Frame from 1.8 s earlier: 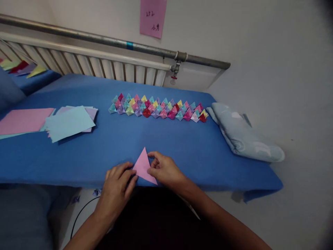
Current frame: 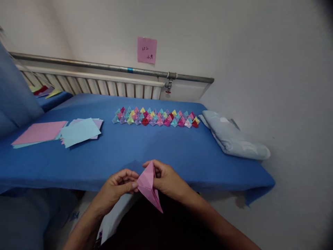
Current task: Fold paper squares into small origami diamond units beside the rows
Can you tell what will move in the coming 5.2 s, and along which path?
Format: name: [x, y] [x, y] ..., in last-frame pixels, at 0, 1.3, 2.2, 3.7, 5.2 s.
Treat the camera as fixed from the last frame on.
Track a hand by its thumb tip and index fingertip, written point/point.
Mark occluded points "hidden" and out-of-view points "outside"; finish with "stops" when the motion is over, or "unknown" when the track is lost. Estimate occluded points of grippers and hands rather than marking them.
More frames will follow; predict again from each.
folded pink origami paper: [149, 186] [145, 167] [141, 170] [140, 175] [143, 186]
left hand: [138, 181]/[138, 178] [139, 165]/[142, 156] [133, 167]/[139, 160] [140, 169]/[138, 171] [138, 177]/[138, 187]
right hand: [144, 182]/[142, 170] [147, 161]/[145, 162] [147, 165]/[139, 162] [150, 170]/[142, 166] [143, 168]/[144, 174]

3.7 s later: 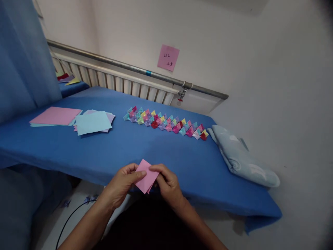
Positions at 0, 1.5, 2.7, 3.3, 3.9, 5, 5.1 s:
folded pink origami paper: [146, 176] [150, 188] [143, 176] [142, 188] [143, 184] [142, 184] [143, 190]
left hand: [149, 171]/[145, 172] [146, 178]/[143, 188] [137, 169]/[134, 174] [143, 182]/[137, 186] [144, 171]/[140, 180] [145, 168]/[139, 179] [148, 172]/[140, 183]
right hand: [156, 173]/[150, 168] [152, 170]/[151, 176] [145, 186]/[147, 189] [146, 185]/[156, 194] [147, 179]/[152, 188] [147, 181]/[145, 182] [147, 184]/[146, 176]

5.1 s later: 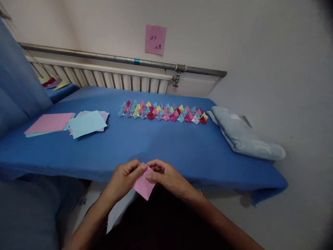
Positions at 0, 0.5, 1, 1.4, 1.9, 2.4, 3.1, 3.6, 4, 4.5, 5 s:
folded pink origami paper: [144, 183] [151, 176] [150, 164] [153, 160] stops
left hand: [147, 165]/[141, 176] [149, 172]/[148, 178] [143, 160]/[141, 167] [144, 155]/[144, 153] [144, 164]/[149, 160] [148, 166]/[148, 160] [145, 159]/[147, 159] [144, 156]/[143, 158] stops
right hand: [147, 176]/[145, 168] [151, 168]/[152, 157] [156, 156]/[155, 155] [159, 153]/[157, 154] [160, 167]/[154, 160] [159, 163]/[156, 160] [161, 158]/[157, 158] [160, 155]/[161, 158] stops

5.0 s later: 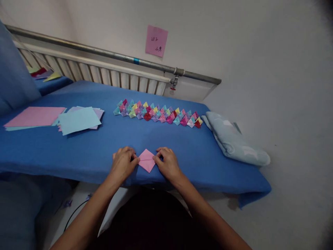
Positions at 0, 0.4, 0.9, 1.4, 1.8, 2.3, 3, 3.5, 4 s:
left hand: [137, 157]/[136, 161] [136, 158]/[134, 160] [137, 164]/[146, 160] [134, 165]/[144, 161] [139, 166]/[142, 164] [140, 163]/[142, 162] [138, 161]/[139, 161] [138, 159]/[138, 160] [139, 157]/[137, 160]
right hand: [155, 156]/[156, 159] [156, 156]/[159, 159] [157, 156]/[160, 158] [159, 157]/[157, 155] [150, 167]/[146, 160] [150, 167]/[146, 161] [148, 160]/[143, 161] [147, 158]/[148, 161] [147, 156]/[149, 160]

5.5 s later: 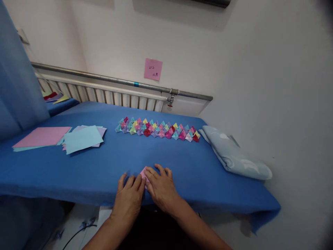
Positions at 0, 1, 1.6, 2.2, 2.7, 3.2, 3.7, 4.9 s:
folded pink origami paper: [144, 174] [148, 180] [151, 173] [151, 181] stops
left hand: [136, 188]/[146, 179] [142, 176]/[143, 173] [151, 175]/[149, 171] [145, 186]/[150, 185] [145, 186]/[148, 185] [144, 178]/[142, 183] [145, 177]/[141, 180] [143, 187]/[152, 186]
right hand: [147, 182]/[142, 171] [167, 174]/[163, 172] [153, 177]/[151, 174] [156, 187]/[151, 184] [158, 187]/[155, 186] [159, 182]/[159, 186] stops

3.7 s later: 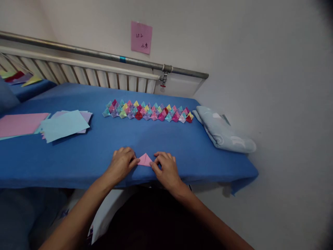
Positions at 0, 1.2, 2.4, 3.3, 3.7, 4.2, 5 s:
left hand: [138, 158]/[135, 162] [137, 168]/[145, 166] [127, 177]/[140, 164] [136, 175]/[144, 163] [136, 174]/[145, 165] [137, 175]/[144, 165] [146, 164]/[143, 162]
right hand: [152, 161]/[154, 167] [152, 161]/[155, 165] [143, 156]/[140, 158] [144, 159]/[141, 157] [147, 155]/[145, 151] [155, 164]/[155, 154] [165, 161]/[164, 155]

